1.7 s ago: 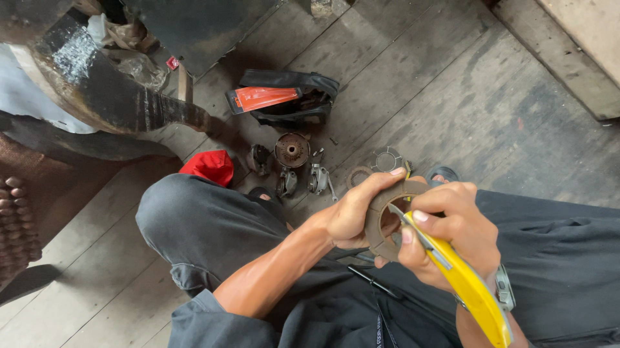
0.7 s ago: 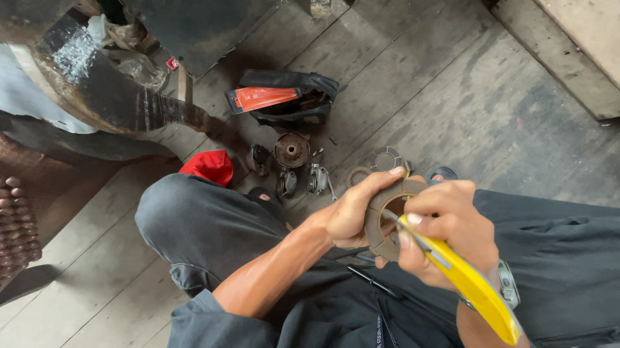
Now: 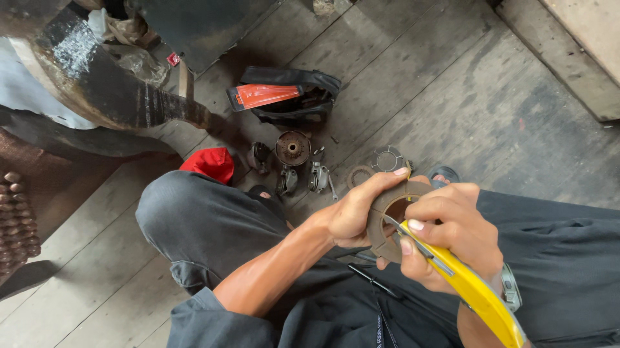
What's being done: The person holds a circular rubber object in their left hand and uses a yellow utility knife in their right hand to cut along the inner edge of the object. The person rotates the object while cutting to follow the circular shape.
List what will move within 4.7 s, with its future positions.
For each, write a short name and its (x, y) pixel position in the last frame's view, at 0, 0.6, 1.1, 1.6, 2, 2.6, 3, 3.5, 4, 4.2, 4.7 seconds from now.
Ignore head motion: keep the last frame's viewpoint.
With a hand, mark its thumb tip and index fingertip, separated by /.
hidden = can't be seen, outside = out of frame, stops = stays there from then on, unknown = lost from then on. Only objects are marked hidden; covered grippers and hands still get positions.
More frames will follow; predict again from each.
brown grooved rubber ring: (406, 221) (407, 222) (405, 221) (406, 218) (406, 220) (407, 220) (406, 221) (407, 220) (413, 220) (409, 228) (420, 227)
yellow utility knife: (463, 280) (465, 282) (460, 278) (461, 272) (462, 274) (465, 273) (459, 280) (466, 276) (470, 273) (470, 280) (492, 280)
left hand: (410, 170)/(418, 210) (410, 171)/(425, 210) (409, 169)/(420, 206) (408, 168)/(426, 210) (411, 169)/(431, 209) (409, 168)/(433, 211) (410, 170)/(426, 211) (409, 169)/(434, 210) (413, 169)/(428, 212) (405, 178)/(414, 220) (412, 185)/(445, 214)
right hand: (404, 237)/(419, 236) (404, 236)/(420, 236) (403, 230)/(416, 232) (410, 223)/(424, 226) (410, 226)/(423, 226) (415, 222)/(433, 227) (406, 229)/(421, 230) (419, 221)/(437, 223) (420, 222)/(433, 224) (419, 230)/(423, 229) (450, 232)/(458, 222)

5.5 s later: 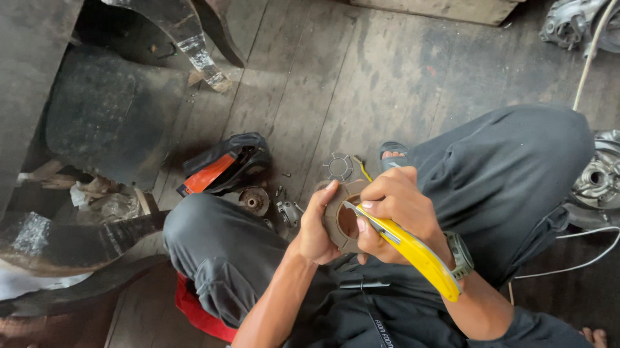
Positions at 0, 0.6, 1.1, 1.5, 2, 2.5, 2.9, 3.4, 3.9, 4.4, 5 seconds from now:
brown grooved rubber ring: (357, 217) (364, 213) (362, 209) (362, 208) (361, 211) (357, 211) (355, 205) (353, 204) (353, 201) (356, 203) (353, 192)
yellow utility knife: (407, 246) (414, 242) (409, 238) (405, 234) (405, 241) (398, 239) (396, 229) (394, 229) (396, 227) (394, 229) (428, 199)
left hand: (334, 188)/(380, 192) (341, 184)/(384, 184) (338, 185)/(381, 184) (337, 181)/(377, 180) (339, 186)/(379, 180) (330, 186)/(371, 178) (327, 180)/(368, 175) (323, 181)/(365, 177) (324, 181)/(365, 181) (328, 180)/(366, 170) (319, 175)/(367, 152)
right hand: (357, 220)/(362, 214) (366, 216)/(374, 199) (359, 217)/(365, 207) (356, 213)/(359, 202) (356, 218)/(361, 204) (347, 219)/(357, 197) (345, 214)/(354, 185) (348, 211)/(359, 187) (348, 208)/(357, 192) (347, 206)/(353, 200) (401, 175)/(415, 162)

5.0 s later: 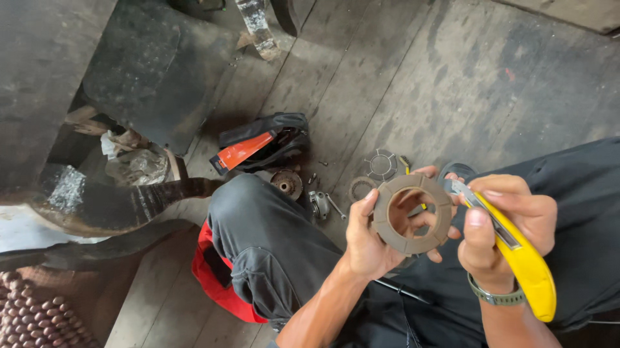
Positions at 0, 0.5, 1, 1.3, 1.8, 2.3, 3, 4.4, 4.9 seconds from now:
brown grooved rubber ring: (412, 214) (404, 203) (404, 207) (404, 208) (405, 210) (405, 209) (403, 210) (413, 210) (409, 212)
yellow utility knife: (511, 243) (474, 244) (452, 247) (453, 244) (451, 249) (448, 246) (444, 248) (454, 256) (455, 256)
left hand: (378, 190)/(434, 171) (361, 185)/(409, 159) (367, 191)/(406, 163) (367, 191)/(403, 162) (368, 197)/(397, 164) (369, 195)/(399, 163) (367, 201)/(390, 171) (375, 199)/(405, 159) (369, 207)/(401, 159)
right hand: (480, 209)/(500, 197) (426, 208)/(440, 202) (401, 220)/(409, 207) (408, 209)/(416, 202) (408, 209)/(416, 200) (408, 207)/(417, 198) (405, 209)/(412, 205) (409, 216)/(419, 211) (406, 218)/(416, 208)

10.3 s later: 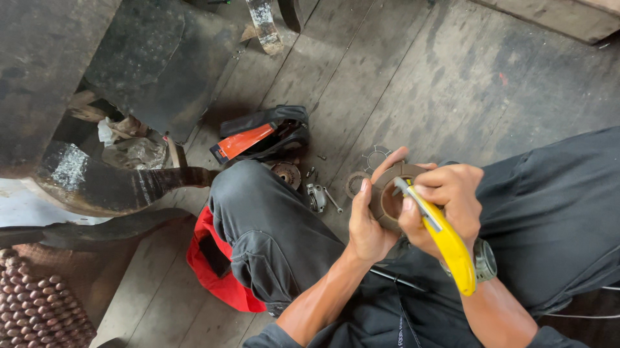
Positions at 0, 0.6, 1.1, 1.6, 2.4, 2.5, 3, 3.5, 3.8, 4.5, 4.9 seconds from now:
yellow utility knife: (443, 233) (441, 238) (444, 239) (442, 238) (442, 241) (436, 245) (438, 247) (439, 246) (464, 242) (443, 232) (454, 239)
right hand: (405, 194)/(415, 190) (406, 197)/(415, 197) (409, 196)/(415, 191) (405, 196)/(412, 196) (410, 198)/(416, 196) (400, 204)/(408, 205) (400, 206)/(405, 203) (399, 204)/(405, 202) (425, 206)/(435, 200) (409, 199)/(422, 197) (415, 201)/(422, 194)

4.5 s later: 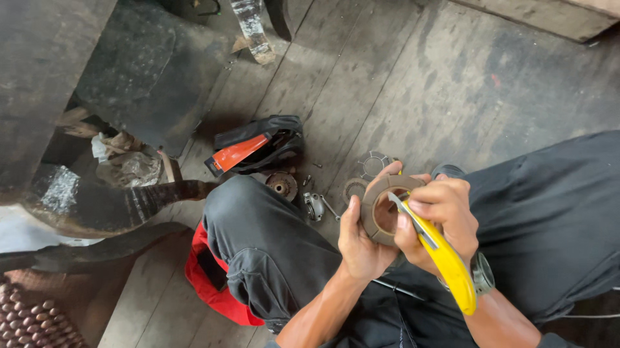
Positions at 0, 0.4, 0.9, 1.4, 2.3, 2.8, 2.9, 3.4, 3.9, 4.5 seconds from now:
brown grooved rubber ring: (394, 211) (398, 212) (398, 215) (396, 214) (400, 214) (399, 216) (398, 216) (399, 217) (401, 218) (404, 224)
yellow utility knife: (440, 249) (451, 255) (436, 256) (436, 257) (441, 252) (438, 257) (434, 261) (435, 262) (438, 265) (483, 264)
right hand: (404, 215)/(417, 213) (410, 216)/(417, 209) (397, 217)/(408, 214) (395, 215)/(403, 213) (408, 209)/(413, 208) (404, 213)/(411, 212) (396, 220)/(403, 219) (398, 220)/(406, 220) (399, 222)/(407, 223) (455, 227)/(474, 222)

